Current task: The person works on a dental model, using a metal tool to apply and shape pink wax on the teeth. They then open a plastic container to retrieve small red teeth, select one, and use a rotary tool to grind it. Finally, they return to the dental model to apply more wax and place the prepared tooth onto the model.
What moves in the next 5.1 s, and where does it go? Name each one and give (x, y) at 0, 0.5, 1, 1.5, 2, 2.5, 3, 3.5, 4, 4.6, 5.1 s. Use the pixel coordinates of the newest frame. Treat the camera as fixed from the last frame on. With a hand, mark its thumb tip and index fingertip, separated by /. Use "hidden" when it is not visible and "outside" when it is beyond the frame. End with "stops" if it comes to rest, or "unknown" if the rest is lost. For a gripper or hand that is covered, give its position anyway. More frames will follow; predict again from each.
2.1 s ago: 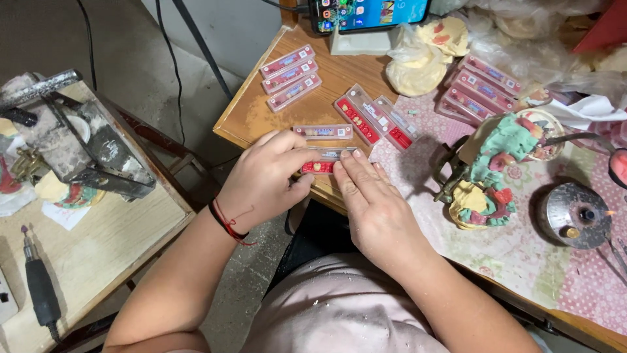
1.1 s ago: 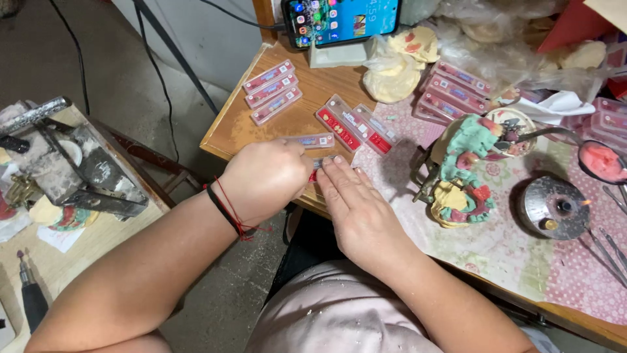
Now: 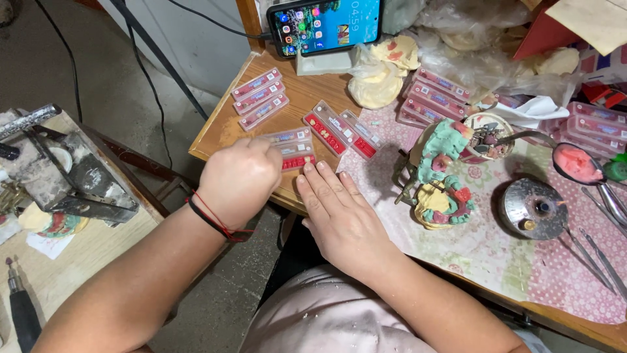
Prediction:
small ivory denture tooth: hidden hidden hidden (322, 210) (326, 200) (320, 198) (316, 196) (270, 250) (121, 339) hidden hidden
dark rotary handpiece with pink bit: (24, 314) (24, 314) (24, 314) (24, 314) (24, 314) (24, 314) (24, 314) (24, 314) (24, 314) (24, 314) (26, 346)
left hand: (276, 163)/(269, 167) (276, 156)/(267, 156) (272, 154)/(266, 151) (322, 209)/(318, 211) (319, 196)/(322, 200) (322, 201)/(317, 201) (314, 203)/(313, 197) (263, 250)/(261, 239) (119, 335)/(110, 337) outside outside
right hand: (308, 224)/(299, 180) (307, 224)/(302, 179) (306, 224)/(301, 181) (325, 211)/(321, 201) (332, 201)/(326, 198) (323, 201)/(324, 199) (327, 211)/(320, 198) (331, 226)/(314, 207) (311, 264)/(294, 254) (208, 333)/(198, 320) outside

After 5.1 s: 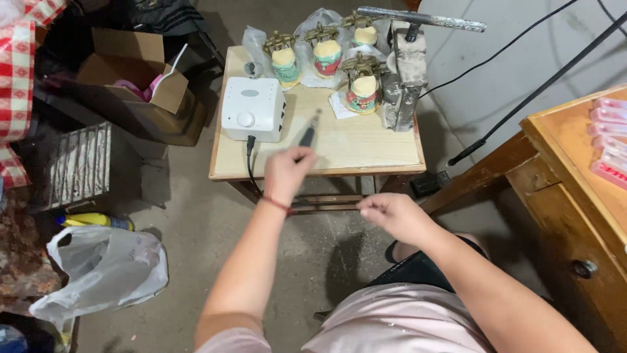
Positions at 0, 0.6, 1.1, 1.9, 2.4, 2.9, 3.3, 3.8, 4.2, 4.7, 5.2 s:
dark rotary handpiece with pink bit: (305, 145) (435, 188) (440, 196) (464, 215) (469, 216) (468, 223) stops
left hand: (320, 161)/(319, 159) (316, 152)/(317, 152) (298, 134)/(298, 135) (461, 200)/(461, 195) (464, 200)/(463, 196) (472, 205)/(470, 200) stops
right hand: (364, 211)/(359, 211) (422, 179)/(409, 174) (441, 182)/(429, 188) (450, 205)/(452, 209) (463, 209)/(462, 207) (454, 216)/(469, 224) (452, 217)/(464, 224) (453, 215)/(466, 224) (451, 215)/(465, 224) (455, 216)/(469, 223) (457, 216)/(469, 221)

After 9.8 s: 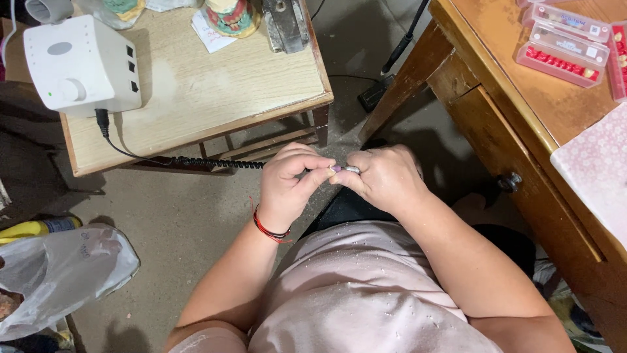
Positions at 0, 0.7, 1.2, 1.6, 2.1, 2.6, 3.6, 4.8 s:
right hand: (333, 178)/(356, 175) (334, 177)/(355, 179) (333, 177)/(352, 180) (332, 177)/(352, 180) (333, 175)/(352, 178) (332, 174)/(342, 183) (332, 174)/(343, 180) (337, 177)/(357, 179)

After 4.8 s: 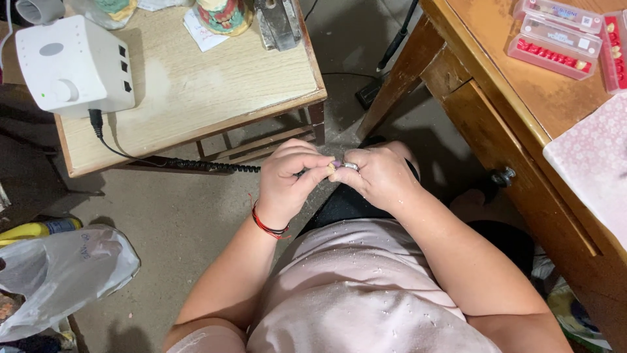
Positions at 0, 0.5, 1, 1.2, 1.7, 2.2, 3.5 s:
right hand: (331, 173)/(352, 175) (331, 175)/(354, 176) (331, 175)/(351, 177) (331, 174)/(351, 177) (332, 171)/(348, 174) (330, 170)/(342, 179) (333, 169)/(333, 177)

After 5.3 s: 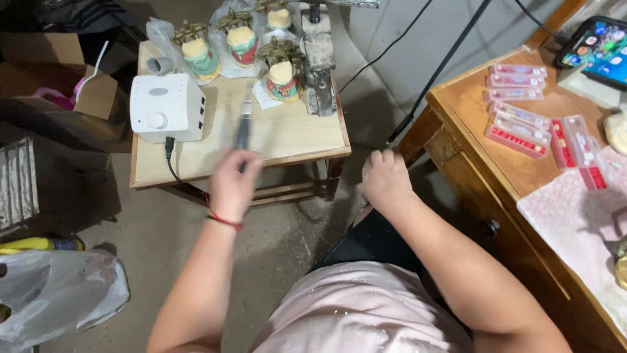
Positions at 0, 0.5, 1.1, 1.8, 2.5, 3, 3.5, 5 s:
left hand: (263, 163)/(260, 163) (283, 152)/(284, 152) (583, 231)/(572, 223) outside outside outside outside outside
right hand: (366, 178)/(369, 168) (432, 237)/(427, 214) outside outside outside outside outside outside

